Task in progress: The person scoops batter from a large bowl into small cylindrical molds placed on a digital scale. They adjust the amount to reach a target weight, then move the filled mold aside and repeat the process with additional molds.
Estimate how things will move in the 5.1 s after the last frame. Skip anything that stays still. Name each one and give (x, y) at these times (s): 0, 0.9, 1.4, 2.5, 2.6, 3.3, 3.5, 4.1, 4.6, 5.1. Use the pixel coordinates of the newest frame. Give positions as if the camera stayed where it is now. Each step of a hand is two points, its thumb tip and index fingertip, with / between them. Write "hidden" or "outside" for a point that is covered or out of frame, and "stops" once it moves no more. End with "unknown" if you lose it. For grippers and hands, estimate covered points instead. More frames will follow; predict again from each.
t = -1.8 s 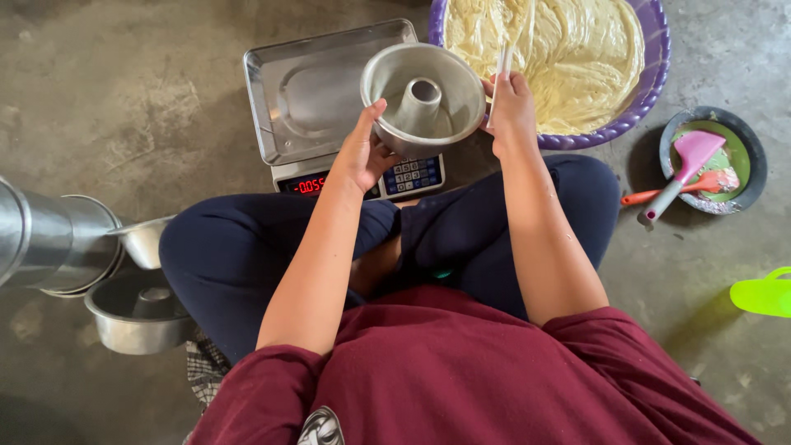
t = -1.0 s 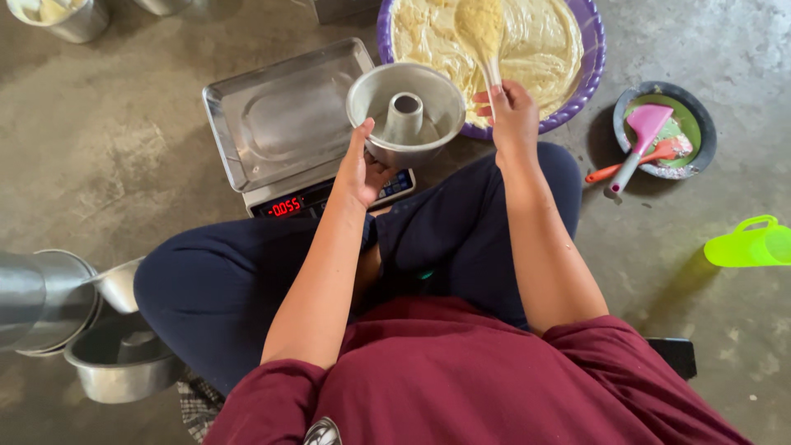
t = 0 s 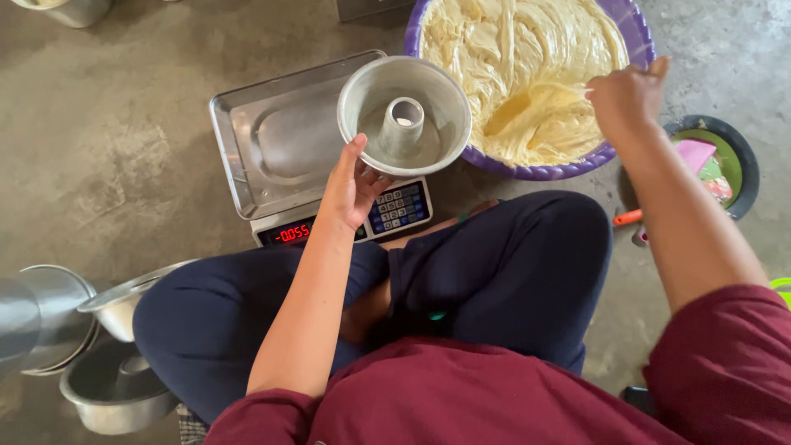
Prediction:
small aluminum tube cake mold: (404, 116) (453, 120) (464, 141) (404, 113) (403, 113) (443, 113) (431, 117) (372, 123) (329, 133) (329, 133)
white plastic batter spoon: (566, 96) (529, 40) (503, 77) (517, 138) (512, 133) (500, 67) (477, 62) (580, 149) stops
left hand: (357, 140)/(372, 137) (410, 133)/(417, 133) (425, 148)/(424, 147) (369, 147)/(371, 140) (372, 149)/(373, 140) (414, 147)/(416, 144) (410, 151)/(404, 152) (367, 164)/(363, 163) (383, 203)/(372, 194) (418, 205)/(415, 192)
right hand: (592, 98)/(584, 101) (559, 59)/(562, 47) (571, 72)/(565, 78) (532, 140)/(534, 141) (521, 134)/(521, 141) (528, 71)/(531, 72) (501, 81)/(493, 92) (617, 171)/(607, 158) stops

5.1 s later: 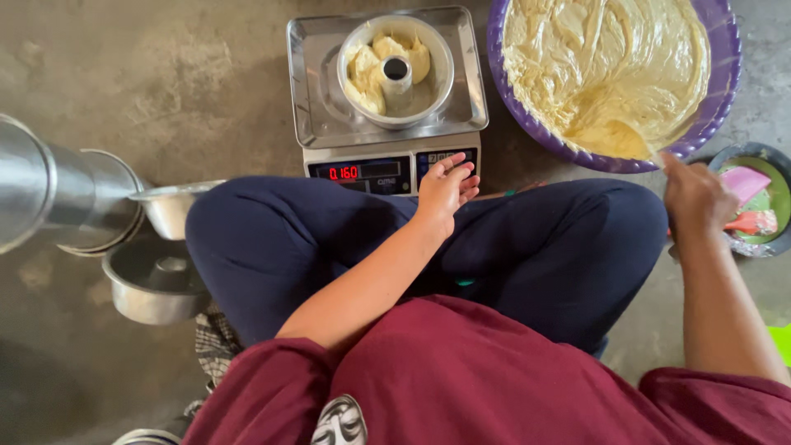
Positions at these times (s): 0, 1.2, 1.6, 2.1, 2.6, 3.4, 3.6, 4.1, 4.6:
small aluminum tube cake mold: (395, 72) (395, 72) (395, 72) (392, 79) (401, 89) (364, 72) (361, 75) (365, 77) (368, 76)
white plastic batter spoon: (643, 146) (537, 60) (414, 78) (376, 60) (351, 82) (372, 23) (342, 27) (354, 34) (367, 29)
left hand: (466, 169)/(464, 155) (347, 136)/(342, 128) (353, 130)/(354, 122) (370, 118)/(360, 105) (350, 79)/(357, 76) (355, 122)/(349, 120) (320, 93)/(322, 95) (324, 101)/(333, 103) (337, 100)/(334, 103)
right hand: (675, 173)/(667, 165) (542, 90)/(538, 83) (445, 84)/(441, 79) (393, 53)/(390, 61) (362, 63)/(360, 48) (378, 1)/outside (358, 27)/(358, 12) (373, 26)/(377, 20) (396, 20)/(397, 19)

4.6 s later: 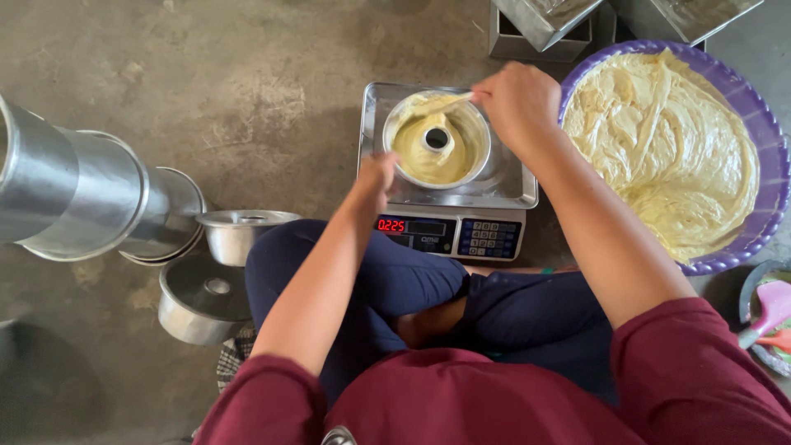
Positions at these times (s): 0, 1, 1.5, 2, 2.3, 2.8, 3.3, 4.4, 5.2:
small aluminum tube cake mold: (435, 140) (436, 134) (278, 137) hidden hidden hidden hidden hidden hidden
small aluminum tube cake mold: (27, 173) (27, 173) (27, 173) (27, 173) (27, 173) (68, 167) (106, 161) (502, 174) (494, 161)
white plastic batter spoon: (447, 103) (499, 90) (394, 51) (356, 42) (278, 66) hidden hidden (699, 186) (627, 201)
left hand: (399, 154)/(395, 155) (416, 161)/(409, 161) (275, 167)/(277, 161) (319, 93)/(304, 67) (202, 175)/(188, 163) outside outside (458, 179)/(465, 183) (451, 172)/(456, 177)
right hand: (477, 99)/(477, 98) (516, 127)/(499, 141) (410, 84)/(391, 99) (375, 82)/(360, 97) (306, 96)/(292, 112) unknown

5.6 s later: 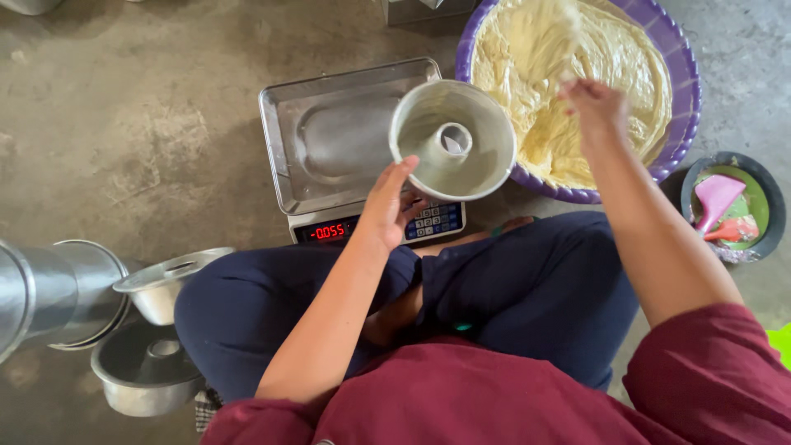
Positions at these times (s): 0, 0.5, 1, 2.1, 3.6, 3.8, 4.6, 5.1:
small aluminum tube cake mold: (452, 141) (483, 147) (478, 150) (435, 139) (462, 138) (453, 136) (464, 132) (377, 137)
white plastic batter spoon: (556, 56) (531, 71) (528, 91) (539, 118) (589, 142) (552, 162) (530, 89) (418, 104)
left hand: (410, 164)/(410, 162) (443, 158)/(438, 161) (441, 167)/(431, 169) (398, 164)/(402, 165) (423, 169)/(428, 170) (415, 170)/(419, 170) (452, 172)/(448, 174) (375, 168)/(376, 173)
right hand: (566, 87)/(565, 89) (599, 80)/(596, 86) (566, 92)/(567, 95) (557, 133)/(554, 142) (606, 142)/(605, 147) (565, 165)/(571, 166) (567, 100)/(568, 96) (440, 118)/(435, 122)

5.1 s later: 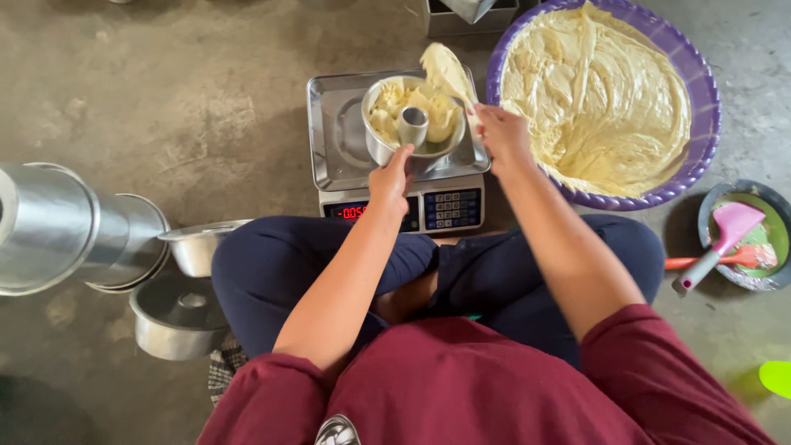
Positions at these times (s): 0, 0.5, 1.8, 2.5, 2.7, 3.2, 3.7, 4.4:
small aluminum tube cake mold: (413, 120) (406, 118) (409, 117) (412, 118) (412, 118) (412, 118) (412, 118) (428, 112)
white plastic batter spoon: (459, 89) (601, 91) (393, 127) (573, 91) (601, 150) (591, 178) (493, 116) (414, 109)
left hand: (408, 149)/(407, 155) (453, 200)/(449, 192) (361, 147)/(364, 140) (454, 173)/(462, 170) (499, 169)/(507, 170) (499, 173)/(506, 174) (390, 181)/(390, 181) (359, 137)/(373, 135)
right hand: (478, 104)/(472, 108) (617, 129)/(620, 111) (417, 145)/(407, 131) (577, 137)/(579, 118) (626, 181)/(629, 187) (622, 193)/(609, 189) (525, 141)/(513, 121) (437, 128)/(434, 115)

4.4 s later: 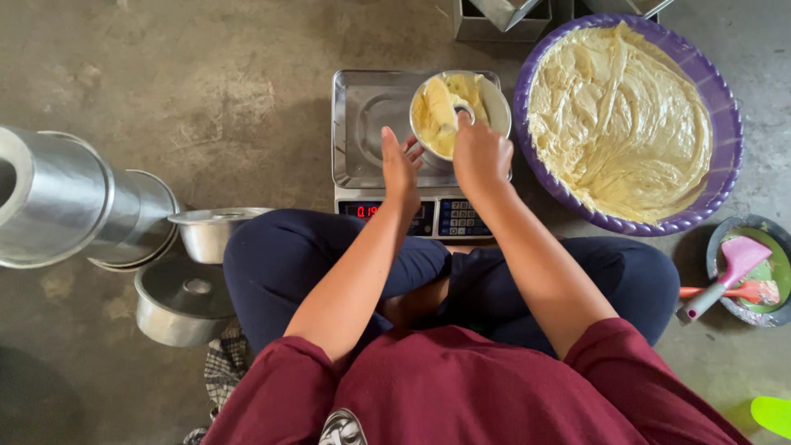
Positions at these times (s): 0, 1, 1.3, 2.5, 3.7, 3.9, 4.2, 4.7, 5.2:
small aluminum tube cake mold: (460, 116) (432, 117) (433, 120) (433, 120) (426, 119) (429, 126) (431, 132) (417, 126) (412, 124)
white plastic batter spoon: (447, 111) (423, 146) (495, 116) (641, 185) (402, 111) (411, 100) (391, 105) (371, 113) (380, 93)
left hand: (385, 134)/(398, 133) (405, 165)/(397, 147) (455, 193)/(453, 182) (535, 199)/(535, 183) (399, 146)/(386, 132) (384, 144)/(373, 127) (383, 127)/(385, 120) (368, 118)/(368, 113) (365, 121)/(357, 114)
right hand: (468, 133)/(467, 120) (448, 156)/(443, 147) (514, 157)/(507, 148) (665, 201)/(654, 197) (408, 97)/(417, 80) (426, 105)/(414, 89) (396, 95)/(398, 80) (389, 107)/(381, 92) (397, 93)/(391, 80)

